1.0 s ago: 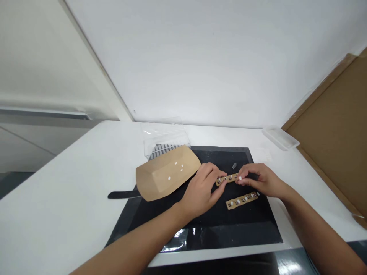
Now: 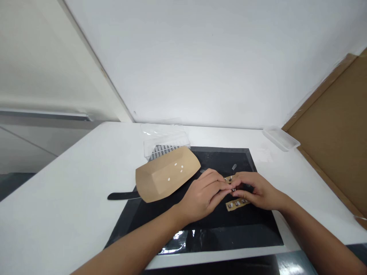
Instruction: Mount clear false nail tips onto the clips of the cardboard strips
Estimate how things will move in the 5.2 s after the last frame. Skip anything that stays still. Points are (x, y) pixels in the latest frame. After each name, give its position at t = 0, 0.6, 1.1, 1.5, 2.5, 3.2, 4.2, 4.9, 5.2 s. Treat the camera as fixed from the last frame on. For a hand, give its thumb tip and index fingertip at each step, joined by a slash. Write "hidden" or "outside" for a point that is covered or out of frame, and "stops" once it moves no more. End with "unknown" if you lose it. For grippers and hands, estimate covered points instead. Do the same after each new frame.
small metal nail clip: (234, 190) (231, 186) (231, 186) (231, 187) (229, 184) (228, 187) (226, 188) (227, 183) (228, 183)
left hand: (229, 191)/(234, 188) (228, 188)/(231, 185) (225, 187)/(229, 187) (226, 185)/(228, 186) (224, 184)/(229, 184) (222, 185)/(224, 186) (220, 186)/(218, 194) (224, 185)/(226, 186) (224, 184)/(226, 186)
right hand: (233, 195)/(230, 192) (233, 187)/(232, 191) (233, 188)/(232, 191) (232, 189)/(232, 192) (229, 188)/(233, 188) (227, 190)/(230, 190) (228, 190)/(227, 190) (231, 186)/(228, 188) (231, 185)/(227, 188)

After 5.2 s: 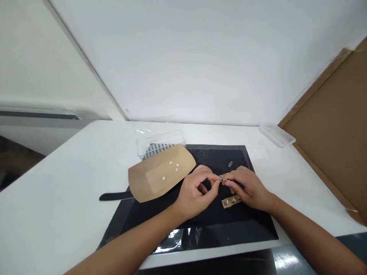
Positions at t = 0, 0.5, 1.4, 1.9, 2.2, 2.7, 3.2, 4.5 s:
small metal nail clip: (222, 180) (223, 180) (224, 187) (227, 186) (227, 186) (225, 184) (223, 185) (220, 189)
left hand: (218, 182)/(221, 183) (220, 183)/(223, 183) (222, 192)/(224, 187) (222, 190)/(226, 188) (222, 187)/(225, 185) (221, 187)/(227, 185) (221, 187)/(218, 195) (218, 191)/(212, 199)
right hand: (226, 183)/(222, 185) (227, 183)/(222, 181) (226, 185)/(224, 185) (224, 190)/(226, 188) (224, 194)/(226, 190) (227, 185)/(226, 186) (226, 187)/(226, 189) (222, 190)/(225, 194)

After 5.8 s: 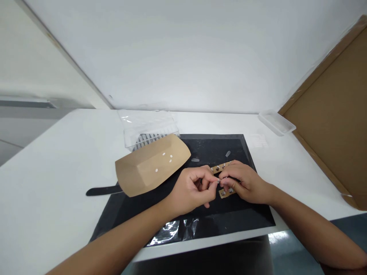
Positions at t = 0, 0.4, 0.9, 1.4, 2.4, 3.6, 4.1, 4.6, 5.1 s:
small metal nail clip: (220, 181) (221, 179) (222, 179) (223, 181) (221, 179) (234, 162) stops
left hand: (219, 187)/(217, 188) (219, 185)/(220, 184) (220, 184)/(221, 183) (223, 184)/(223, 188) (207, 167)/(210, 169) (213, 176)/(213, 165) (210, 174)/(211, 169) stops
right hand: (221, 180)/(222, 187) (222, 179)/(224, 186) (224, 177)/(226, 187) (224, 179)/(223, 188) (224, 179)/(217, 177) (234, 162)/(234, 161) stops

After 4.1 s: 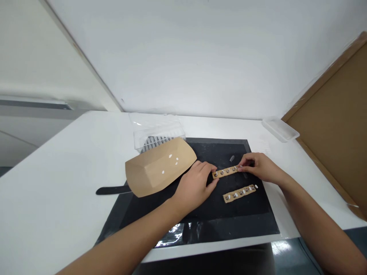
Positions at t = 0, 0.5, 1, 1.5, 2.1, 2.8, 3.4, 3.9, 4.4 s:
clear false nail tip: (245, 176) (245, 176) (245, 176) hidden hidden hidden hidden (242, 160) (245, 164)
left hand: (215, 178)/(216, 172) (215, 178)/(215, 174) (215, 177)/(215, 174) (215, 178)/(215, 174) (214, 177)/(214, 173) (215, 177)/(214, 174) (216, 174)/(215, 173) (207, 175)/(209, 168) (203, 178)/(203, 171)
right hand: (237, 169)/(239, 169) (240, 167)/(238, 168) (238, 167)/(237, 167) (237, 167)/(238, 168) (244, 179)/(244, 169) (244, 177)/(247, 173) (244, 173)/(247, 170) (245, 161)/(244, 163) (246, 163)/(247, 165)

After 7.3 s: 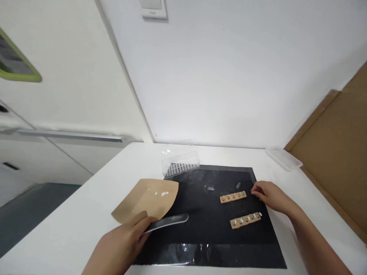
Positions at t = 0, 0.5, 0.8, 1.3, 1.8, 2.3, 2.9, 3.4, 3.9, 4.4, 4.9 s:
brown paper tray: (147, 200) (222, 168) (219, 164) (225, 168) (218, 171) (219, 176) (216, 177) stops
black nail file: (163, 223) (237, 178) (246, 167) (225, 163) (223, 185) (220, 167) (218, 163) stops
clear false nail tip: (251, 192) (252, 193) (253, 192) (251, 192) (250, 191) (245, 180) (219, 161) (220, 163) (225, 160) stops
left hand: (144, 226)/(154, 222) (223, 177)/(221, 179) (237, 175)/(233, 174) (222, 169)/(221, 166) (214, 186)/(209, 189) (216, 172)/(217, 172) (214, 170)/(215, 179) (213, 172)/(215, 176) (214, 173)/(217, 171) (215, 172)/(218, 175) (214, 172)/(217, 176)
right hand: (254, 192)/(254, 195) (254, 192)/(253, 194) (255, 192)/(253, 193) (253, 193)/(253, 194) (251, 192)/(252, 194) (247, 180)/(251, 186) (222, 163)/(223, 169) (223, 163)/(223, 167) (228, 161)/(227, 164) (225, 161)/(225, 165) (223, 160)/(224, 163)

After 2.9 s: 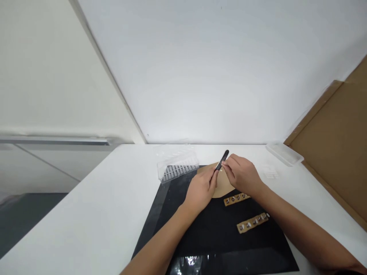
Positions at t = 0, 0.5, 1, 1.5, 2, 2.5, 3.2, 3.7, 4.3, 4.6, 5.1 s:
clear false nail tip: (222, 163) (223, 164) (228, 161) (224, 161) (225, 161) (222, 162) (222, 167) (222, 171) (222, 167) (222, 165) (224, 160)
left hand: (217, 172)/(218, 182) (216, 174)/(217, 178) (217, 175)/(219, 173) (218, 174)/(222, 178) (217, 174)/(221, 179) (219, 174)/(221, 181) (218, 176)/(221, 183) stops

